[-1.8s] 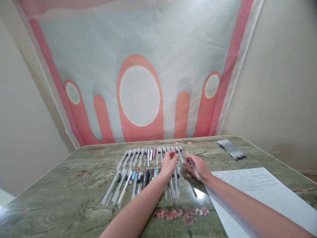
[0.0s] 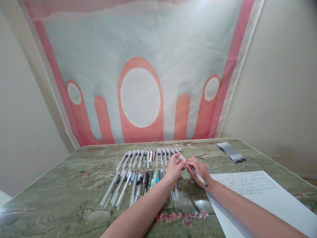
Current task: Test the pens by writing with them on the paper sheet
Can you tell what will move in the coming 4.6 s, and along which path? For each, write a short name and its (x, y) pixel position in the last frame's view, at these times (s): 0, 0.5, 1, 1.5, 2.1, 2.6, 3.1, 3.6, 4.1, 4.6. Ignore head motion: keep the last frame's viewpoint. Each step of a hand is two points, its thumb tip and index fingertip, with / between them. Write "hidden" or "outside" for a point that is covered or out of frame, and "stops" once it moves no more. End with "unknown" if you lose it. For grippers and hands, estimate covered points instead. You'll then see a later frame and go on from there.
translucent gel pen: (194, 171) (180, 160) (182, 160) (182, 160) (187, 152) (207, 150) (222, 150) (224, 154) stops
translucent gel pen: (181, 156) (181, 156) (181, 156) (181, 156) (181, 156) (181, 156) (181, 156) (181, 156) (182, 156) (189, 162)
white paper sheet with handwriting: (258, 204) (258, 204) (258, 204) (258, 204) (258, 204) (262, 207) (260, 206) (260, 196) (262, 194) (263, 196)
left hand: (187, 160)/(182, 154) (174, 152)/(168, 146) (185, 159)/(172, 147) (185, 158)/(172, 147) (192, 164)/(181, 147) (229, 231)/(224, 214) (229, 231)/(222, 214) (230, 235)/(223, 216) (230, 234)/(223, 216) (227, 227)/(219, 212)
right hand: (188, 167)/(186, 165) (187, 168)/(182, 163) (189, 168)/(185, 164) (189, 168)/(185, 165) (189, 157)/(190, 159) (208, 151)/(210, 155) (226, 151)/(224, 151) (181, 153)/(184, 152) (184, 159)/(185, 156) (191, 165)/(190, 163)

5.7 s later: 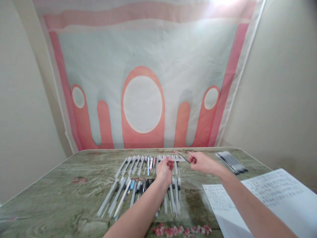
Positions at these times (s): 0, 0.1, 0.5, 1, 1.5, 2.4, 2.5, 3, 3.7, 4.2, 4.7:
translucent gel pen: (173, 159) (169, 159) (164, 159) (173, 161) (173, 159) (172, 160) (171, 160) (172, 160) (173, 160) (172, 159) (171, 158)
left hand: (168, 158)/(169, 158) (163, 158)/(164, 157) (160, 158)/(160, 156) (165, 158)/(166, 158) (165, 158)/(166, 159) (164, 158)/(164, 159) (164, 158)/(163, 159) (164, 158)/(164, 158) (165, 157)/(165, 158) (164, 156)/(165, 158) (163, 155)/(164, 157)
right hand: (195, 166)/(191, 165) (198, 164)/(193, 163) (203, 167)/(197, 167) (194, 161)/(190, 159) (187, 161)/(183, 157) (185, 159)/(183, 158) (184, 161)/(182, 157) (182, 161)/(181, 160) (182, 162)/(183, 159) (182, 161)/(182, 159) (183, 159)/(181, 158)

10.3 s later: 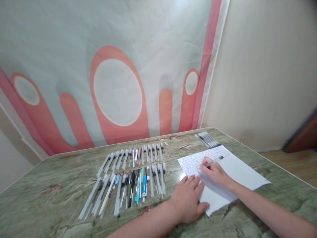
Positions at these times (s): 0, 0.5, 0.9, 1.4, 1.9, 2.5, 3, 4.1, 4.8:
translucent gel pen: (212, 162) (212, 162) (212, 162) (212, 162) (212, 161) (210, 157) (173, 146) (171, 148) (172, 150)
white paper sheet with handwriting: (220, 175) (220, 175) (220, 175) (220, 175) (220, 175) (221, 177) (226, 184) (215, 178) (215, 178)
right hand: (202, 165)/(204, 169) (202, 166)/(204, 169) (202, 166)/(204, 169) (202, 166)/(204, 169) (202, 165)/(204, 168) (199, 159)/(199, 162) (170, 146)/(168, 144) (168, 147)/(165, 145) (169, 149)/(167, 146)

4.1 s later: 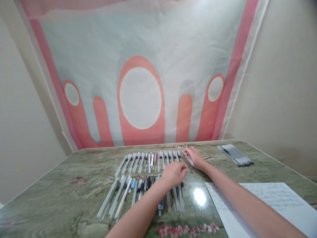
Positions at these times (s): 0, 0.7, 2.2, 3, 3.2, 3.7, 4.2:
translucent gel pen: (190, 157) (192, 160) (189, 161) (199, 151) stops
left hand: (187, 170)/(187, 172) (188, 172)/(189, 172) (178, 156)/(179, 159) stops
right hand: (188, 156)/(184, 153) (189, 158)/(187, 155) (180, 157)/(182, 154) (185, 151)/(184, 153) stops

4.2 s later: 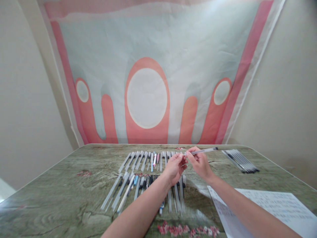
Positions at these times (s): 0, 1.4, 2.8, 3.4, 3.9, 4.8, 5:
translucent gel pen: (202, 151) (193, 159) (191, 170) (194, 173) (194, 173) (222, 155) (229, 158)
clear pen cap: (183, 155) (180, 159) (179, 157) (182, 158) (183, 160) (215, 150) (222, 152)
left hand: (183, 154)/(183, 157) (180, 157)/(178, 156) (179, 155)/(177, 154) (180, 155)/(183, 157) (183, 157)/(181, 156) (185, 163)/(182, 157) (185, 164)/(183, 157)
right hand: (188, 153)/(187, 155) (191, 158)/(186, 153) (184, 165)/(184, 164) (186, 167)/(187, 168) (184, 166)/(184, 166) (217, 155)/(222, 159) (228, 158)/(230, 159)

